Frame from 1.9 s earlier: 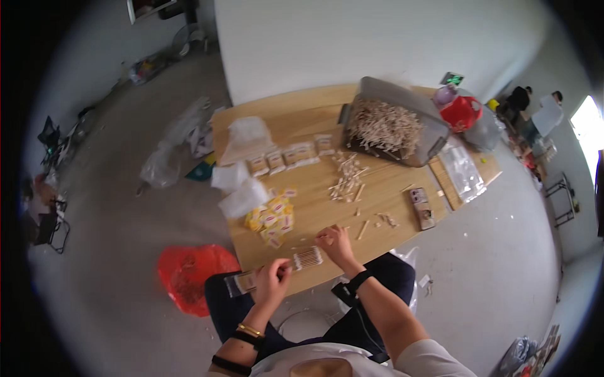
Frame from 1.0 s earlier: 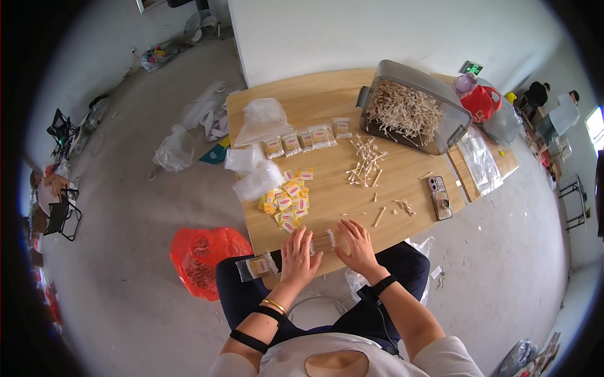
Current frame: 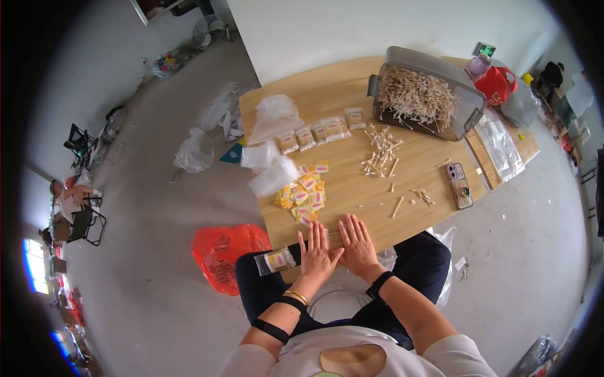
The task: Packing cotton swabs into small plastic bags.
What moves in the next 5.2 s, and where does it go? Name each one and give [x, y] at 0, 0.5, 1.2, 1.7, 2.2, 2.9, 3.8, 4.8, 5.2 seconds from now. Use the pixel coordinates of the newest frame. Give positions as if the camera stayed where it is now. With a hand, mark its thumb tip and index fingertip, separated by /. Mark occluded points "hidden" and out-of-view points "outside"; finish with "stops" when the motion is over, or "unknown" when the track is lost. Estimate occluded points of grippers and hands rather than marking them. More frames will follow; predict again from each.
small clear plastic bag with yellow label: [274, 261] [278, 257] [282, 257] [284, 257] [283, 257] [276, 258] [275, 259] [244, 274] [269, 304]
bunch of wooden cotton swabs: [333, 238] [303, 251] [293, 254] [289, 255] [285, 256] [278, 257] [277, 258] [249, 271] [277, 297]
left hand: [342, 248]/[318, 224] [261, 244]/[264, 252] [258, 242]/[270, 250] [264, 243]/[270, 258] [265, 253]/[271, 255] [279, 253]/[277, 252] [281, 251]/[280, 251] [245, 272]/[250, 259] [285, 284]/[286, 271]
right hand: [334, 252]/[342, 221] [308, 260]/[310, 233] [293, 268]/[294, 239] unknown

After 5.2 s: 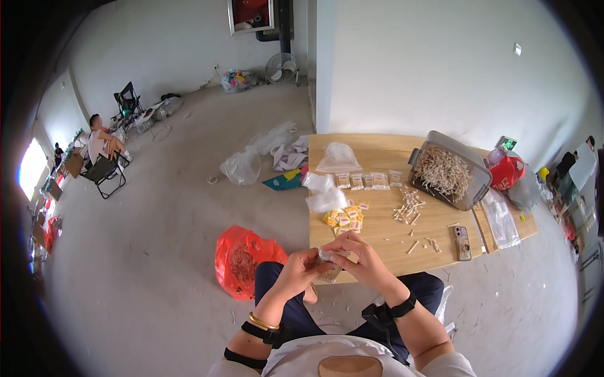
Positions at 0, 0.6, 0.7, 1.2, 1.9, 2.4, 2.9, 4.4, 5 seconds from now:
small clear plastic bag with yellow label: [327, 264] [345, 268] [347, 270] [355, 270] [360, 268] [361, 266] [363, 266] [348, 270] [358, 264]
bunch of wooden cotton swabs: [327, 268] [345, 271] [347, 273] [355, 273] [360, 271] [360, 269] [363, 267] hidden [357, 265]
left hand: [328, 266]/[331, 258] [342, 265]/[342, 256] [340, 260]/[340, 251] [345, 256]/[345, 253] [346, 254]/[345, 254] [348, 253]/[348, 252] [353, 254]/[351, 252] [347, 266]/[342, 267] [354, 276]/[349, 276]
right hand: [333, 260]/[326, 248] [353, 259]/[355, 255] [354, 259]/[357, 254] [361, 255]/[360, 251] [364, 254]/[364, 250] [366, 255]/[365, 250] [368, 255]/[369, 251] [350, 269]/[354, 266] [362, 251]/[361, 250]

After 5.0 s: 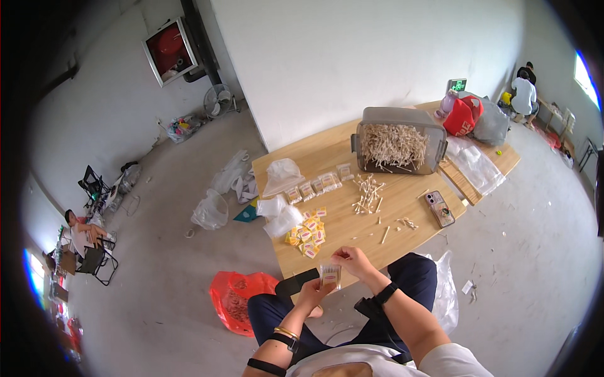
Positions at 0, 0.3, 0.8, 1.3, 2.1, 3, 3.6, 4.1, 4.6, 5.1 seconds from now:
small clear plastic bag with yellow label: [329, 275] [316, 257] [308, 203] [309, 189] stops
bunch of wooden cotton swabs: [329, 276] [316, 257] [308, 203] [309, 189] stops
small clear plastic bag: hidden hidden hidden hidden [262, 225] [300, 266] [313, 285] [308, 289] [268, 293] [277, 292]
left hand: [335, 285]/[331, 286] [320, 264]/[318, 266] [304, 207]/[305, 210] [282, 211]/[279, 208] [277, 219]/[273, 220] [303, 268]/[301, 271] [325, 291]/[310, 257] [323, 301]/[311, 276] [280, 300]/[268, 284] [289, 302]/[280, 283]
right hand: [332, 260]/[332, 258] [346, 251]/[347, 250] [353, 264]/[356, 261] [352, 267]/[355, 264] [353, 267]/[356, 264] [305, 269]/[307, 266] [320, 274]/[320, 275] [317, 284]/[319, 284] [333, 284]/[333, 284] [345, 288]/[345, 287]

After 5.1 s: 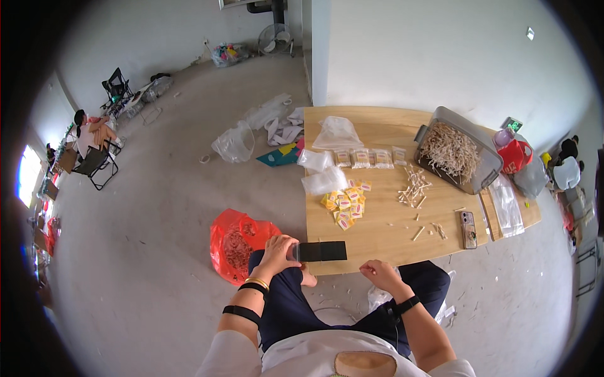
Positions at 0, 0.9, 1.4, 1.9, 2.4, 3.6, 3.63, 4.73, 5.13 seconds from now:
bunch of wooden cotton swabs: hidden [404, 197] [399, 198] [384, 211] [387, 232] [386, 236] [386, 235] [381, 240] [378, 241]
left hand: [298, 265]/[296, 243] [361, 274]/[359, 249] [382, 259]/[384, 234] [376, 266]/[379, 241] [380, 253]/[378, 226] [379, 255]/[382, 229] [379, 255]/[381, 229] [378, 256]/[378, 229] [371, 264]/[373, 233]
right hand: [362, 271]/[361, 269] [400, 236]/[402, 230] [400, 211]/[402, 194] [393, 213]/[393, 211] [411, 229]/[415, 223] [390, 222]/[393, 218] [391, 219]/[395, 214] [391, 230]/[391, 222] [404, 232]/[406, 225]

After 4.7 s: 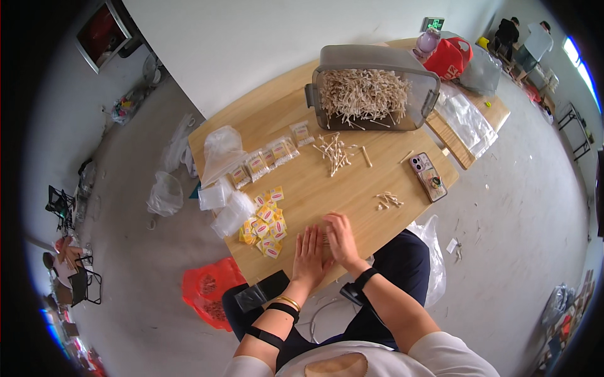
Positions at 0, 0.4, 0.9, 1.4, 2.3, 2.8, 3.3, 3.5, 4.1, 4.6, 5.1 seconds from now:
bunch of wooden cotton swabs: [325, 243] [323, 242] [323, 231] [323, 229] [323, 226] [323, 226] [313, 227] [319, 234] [318, 230] [323, 229] [320, 237]
left hand: [333, 256]/[318, 229] [330, 267]/[314, 237] [333, 248]/[313, 218] [327, 246]/[317, 216] [329, 239]/[318, 208] [330, 249]/[315, 217] [327, 275]/[314, 244] [329, 258]/[312, 227] [329, 259]/[315, 228] [327, 237]/[317, 209] [323, 249]/[305, 218]
right hand: [330, 228]/[326, 218] [347, 221]/[345, 213] [344, 223]/[343, 214] stops

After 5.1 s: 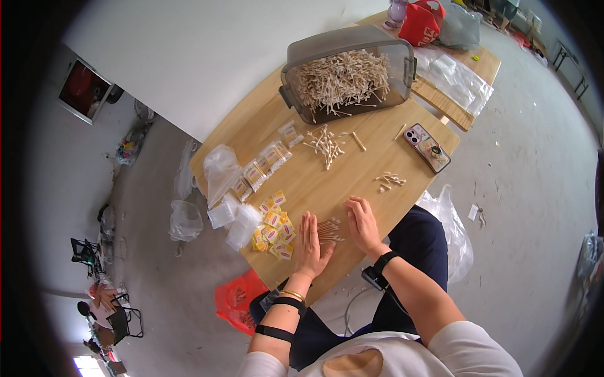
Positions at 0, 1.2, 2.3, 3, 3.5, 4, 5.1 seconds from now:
bunch of wooden cotton swabs: [328, 231] [333, 233] [338, 229] [327, 235] [328, 233] [316, 260] [312, 266]
yellow paper label: hidden [285, 253] [285, 253] [285, 253] [281, 253] [288, 255] [295, 274]
left hand: [335, 242]/[311, 215] [338, 247]/[321, 222] [344, 244]/[331, 218] unknown
right hand: [349, 215]/[345, 205] [345, 240]/[343, 216] [344, 241]/[338, 209] [331, 248]/[331, 218] [330, 248]/[331, 216] [322, 274]/[315, 243] [320, 278]/[310, 248]

